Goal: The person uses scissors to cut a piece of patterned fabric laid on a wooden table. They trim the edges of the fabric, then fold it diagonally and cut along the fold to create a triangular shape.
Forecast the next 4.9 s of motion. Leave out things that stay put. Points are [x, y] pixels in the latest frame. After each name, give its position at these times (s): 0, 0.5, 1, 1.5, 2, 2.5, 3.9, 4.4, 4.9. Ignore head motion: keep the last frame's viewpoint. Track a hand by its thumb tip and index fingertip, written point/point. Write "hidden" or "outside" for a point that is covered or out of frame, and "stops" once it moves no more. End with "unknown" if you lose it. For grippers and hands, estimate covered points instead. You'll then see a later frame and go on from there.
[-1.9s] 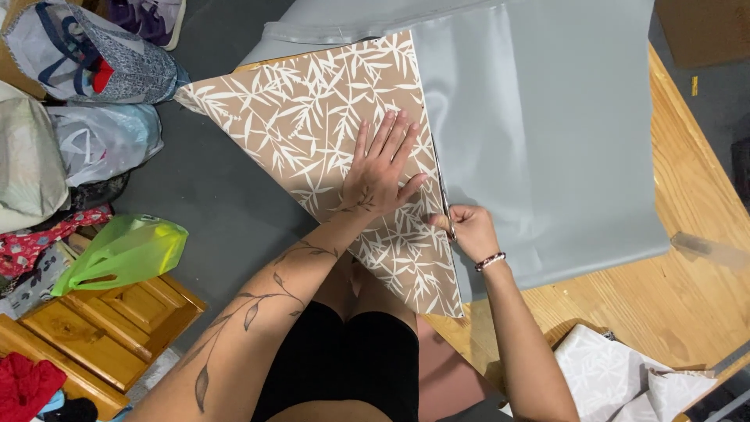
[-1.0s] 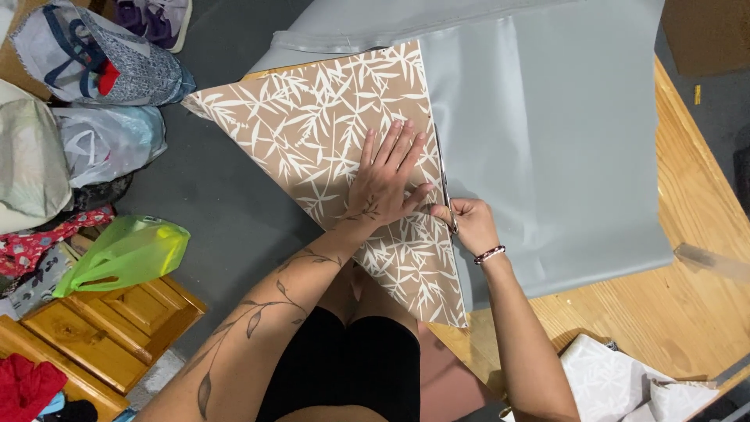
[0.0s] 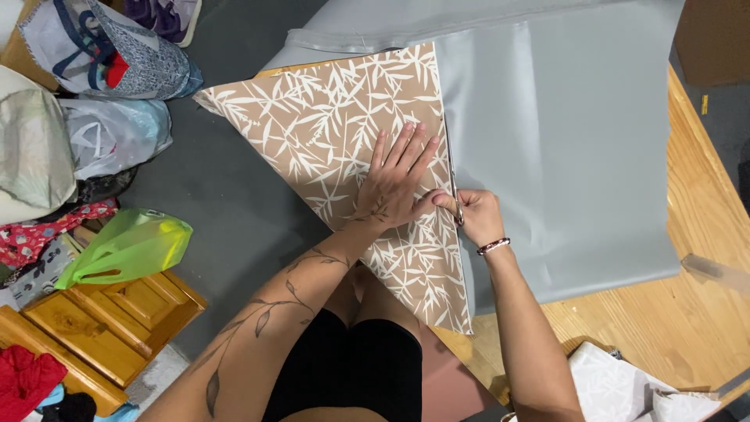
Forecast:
metal scissors: [454, 185] [451, 173] [448, 165] [447, 172] [447, 158] [446, 145] [442, 122] [442, 110] [446, 101]
left hand: [444, 189]/[439, 136] [435, 186]/[438, 135] [430, 184]/[438, 135] [421, 99]/[430, 56] [421, 101]/[430, 52] stops
right hand: [434, 196]/[456, 217] [431, 182]/[453, 206] [429, 172]/[450, 194] [426, 174]/[447, 196] [426, 165]/[447, 190] [426, 156]/[445, 180] [420, 133]/[444, 162] [419, 122]/[441, 151] [438, 116]/[452, 142]

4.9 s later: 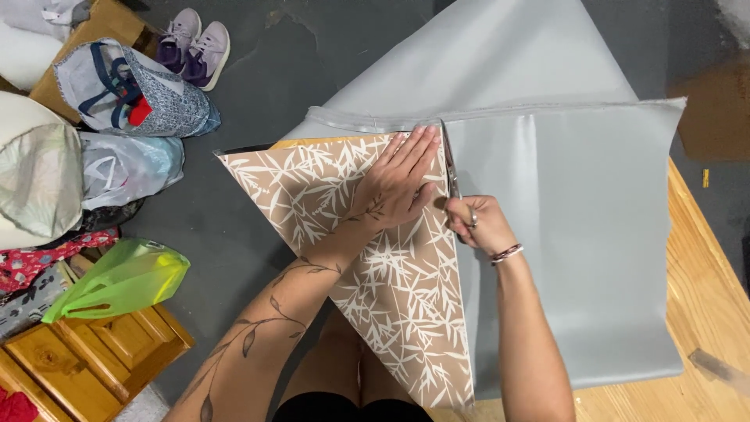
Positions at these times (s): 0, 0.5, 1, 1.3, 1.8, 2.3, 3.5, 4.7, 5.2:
metal scissors: [455, 183] [453, 174] [492, 156] [503, 138] [509, 131] [506, 131] [507, 128] [472, 209] [434, 263]
left hand: [430, 183]/[440, 138] [431, 188]/[438, 140] [436, 197]/[445, 150] [436, 196]/[447, 148] [441, 195]/[443, 144] [443, 197]/[443, 141] [445, 198]/[443, 143] [422, 188]/[430, 167] [404, 187]/[417, 177]
right hand: [446, 197]/[459, 222] [441, 187]/[458, 216] [499, 174]/[523, 181] [520, 158]/[538, 156] [533, 153]/[564, 126] [530, 156]/[560, 121] [530, 152]/[558, 114] [446, 223]/[438, 236] [404, 243]/[401, 254]

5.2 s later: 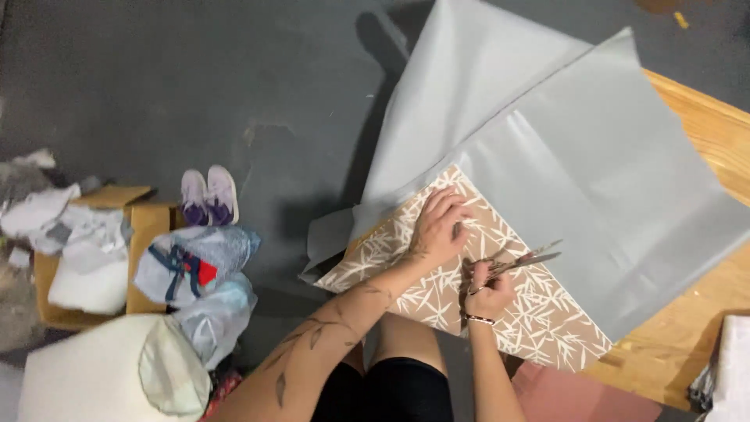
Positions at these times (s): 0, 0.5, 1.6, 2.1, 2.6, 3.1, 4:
metal scissors: [516, 263] [511, 258] [388, 234] [396, 216] [396, 213] [402, 207] [454, 248]
large gray fabric sheet: [568, 152] [570, 156] [551, 170] [543, 170] [539, 173] [542, 176] [557, 159]
left hand: [463, 227]/[469, 216] [407, 202]/[406, 181] [391, 201]/[386, 195] [369, 205]/[368, 214] [363, 213]/[359, 220] [364, 213]/[361, 221] [415, 200]/[422, 175]
right hand: [484, 262]/[486, 269] [483, 254]/[486, 260] [367, 226]/[353, 245] [386, 196]/[374, 220] [384, 192]/[375, 220] [389, 186]/[378, 216] [422, 245]/[426, 272]

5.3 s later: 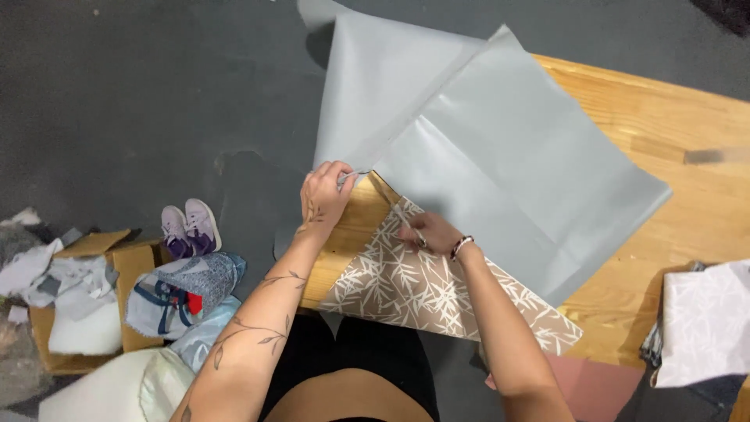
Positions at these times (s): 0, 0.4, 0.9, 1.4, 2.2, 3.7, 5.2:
metal scissors: [404, 215] [381, 182] [450, 162] [474, 173] stops
tan fabric with white leaf pattern: [431, 281] [431, 281] [431, 281] [431, 281] [454, 300] [434, 299] [710, 415]
large gray fabric sheet: [492, 147] [481, 143] [485, 167] stops
thin gray fabric scrap: [349, 176] [339, 181] [331, 180] [442, 223] [566, 314] hidden hidden
left hand: [356, 176]/[349, 175] [349, 180]/[346, 182] [329, 165]/[338, 171] [430, 152]/[440, 160] [425, 328]/[449, 280] [431, 307]/[426, 273] [620, 304]/[615, 292]
right hand: [391, 233]/[407, 244] [379, 200]/[401, 214] [423, 181]/[443, 195] [424, 248]/[421, 227] [596, 326]/[585, 326] [636, 296]/[630, 289] outside

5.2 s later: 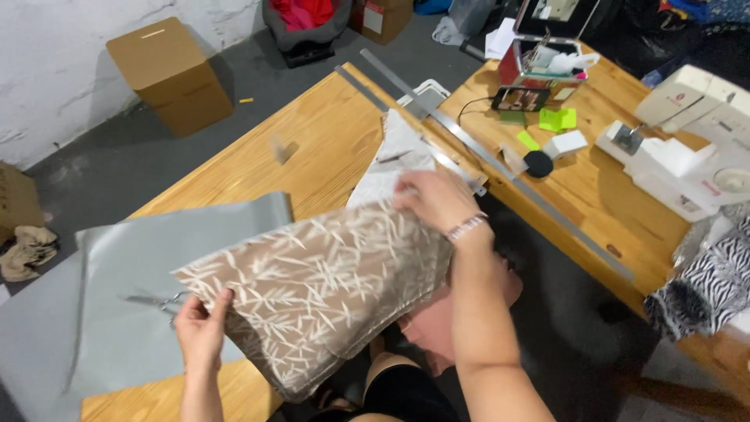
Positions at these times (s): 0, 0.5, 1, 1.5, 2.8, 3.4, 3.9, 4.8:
tan fabric with white leaf pattern: [322, 287] [352, 244] [347, 234] [341, 214] [324, 279] [342, 248] [377, 196] [363, 204]
left hand: [226, 292]/[221, 289] [267, 194]/[233, 185] [361, 176]/[360, 170] [360, 178]/[357, 175] [335, 242]/[324, 236] [349, 242]/[329, 224] [310, 337]/[292, 332] [297, 329]/[289, 322]
right hand: [390, 200]/[395, 203] [313, 179]/[318, 180] [335, 213]/[335, 214] [373, 180]/[375, 173] [343, 241]/[331, 232] [380, 188]/[395, 184] [409, 116]/[415, 105] [317, 170]/[319, 162]

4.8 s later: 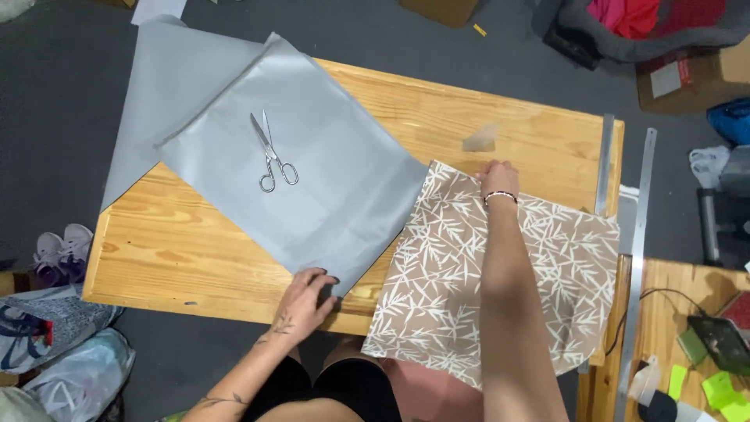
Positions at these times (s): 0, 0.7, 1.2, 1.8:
metal scissors: [271, 152] [271, 152] [271, 152] [392, 126]
left hand: [333, 301]/[334, 286] [340, 300]/[340, 286] [284, 289]/[285, 278] [175, 239]/[177, 230]
right hand: [478, 178]/[488, 174] [506, 130]/[498, 127] [287, 184]/[292, 157] [387, 158]/[389, 136]

